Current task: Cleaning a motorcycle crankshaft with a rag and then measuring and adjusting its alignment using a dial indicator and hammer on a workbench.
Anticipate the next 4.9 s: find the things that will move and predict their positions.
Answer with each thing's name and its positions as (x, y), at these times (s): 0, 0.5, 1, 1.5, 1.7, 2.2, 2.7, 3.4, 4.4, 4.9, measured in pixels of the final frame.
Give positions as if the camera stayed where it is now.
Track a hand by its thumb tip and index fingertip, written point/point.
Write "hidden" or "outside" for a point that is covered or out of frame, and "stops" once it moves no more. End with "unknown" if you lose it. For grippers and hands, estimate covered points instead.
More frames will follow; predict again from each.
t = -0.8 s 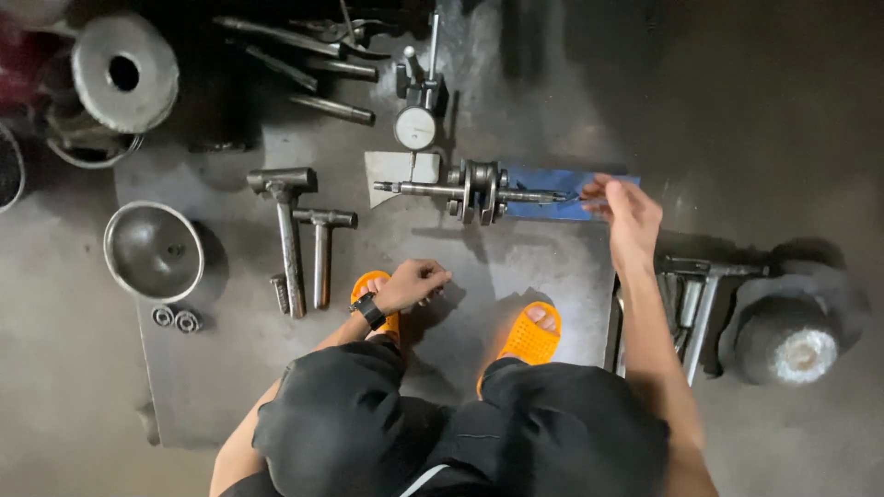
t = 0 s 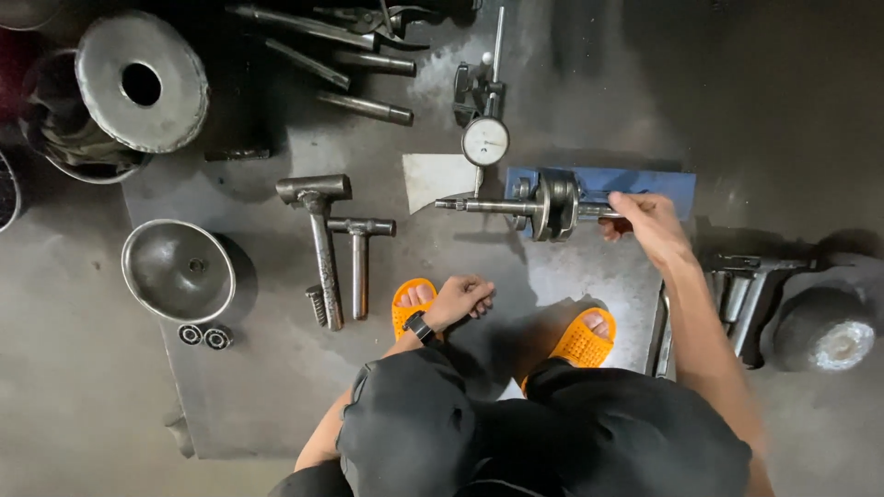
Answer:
left hand: (494, 284)/(492, 296) (490, 277)/(491, 285) (488, 274)/(491, 282) (487, 273)/(490, 282) (486, 273)/(489, 282) (453, 234)/(457, 233) (469, 126)/(456, 64) (472, 115)/(457, 62) (462, 219)/(454, 206) (476, 276)/(474, 265)
right hand: (608, 197)/(604, 216) (601, 222)/(607, 202) (622, 190)/(608, 211) (610, 217)/(614, 210) (609, 223)/(614, 191) (617, 198)/(613, 210) (622, 212)/(616, 188) (618, 206)/(616, 214) (615, 204)/(607, 217) (625, 206)/(613, 198)

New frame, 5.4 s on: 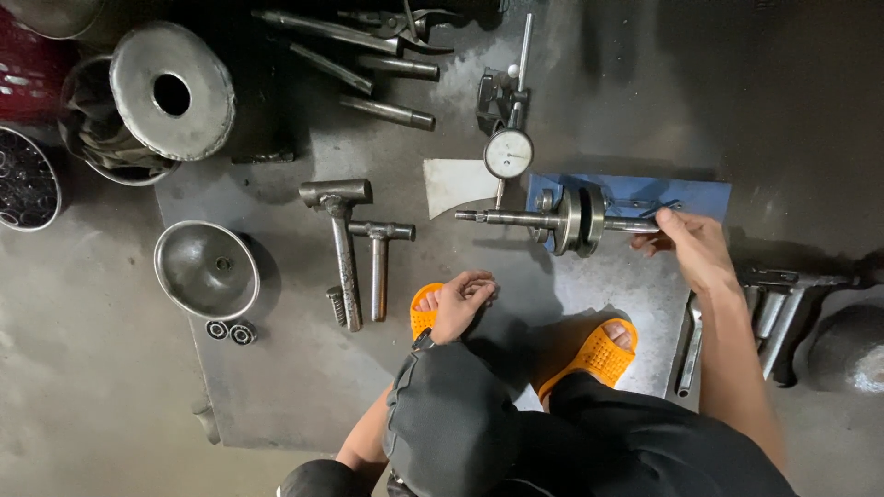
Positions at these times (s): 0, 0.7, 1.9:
steel motorcycle crankshaft: (577, 221) (577, 221) (578, 245)
left hand: (492, 286)/(493, 277) (490, 284)/(493, 279) (527, 238)/(528, 252)
right hand: (654, 212)/(638, 231) (643, 237)/(638, 216) (617, 221)/(605, 198)

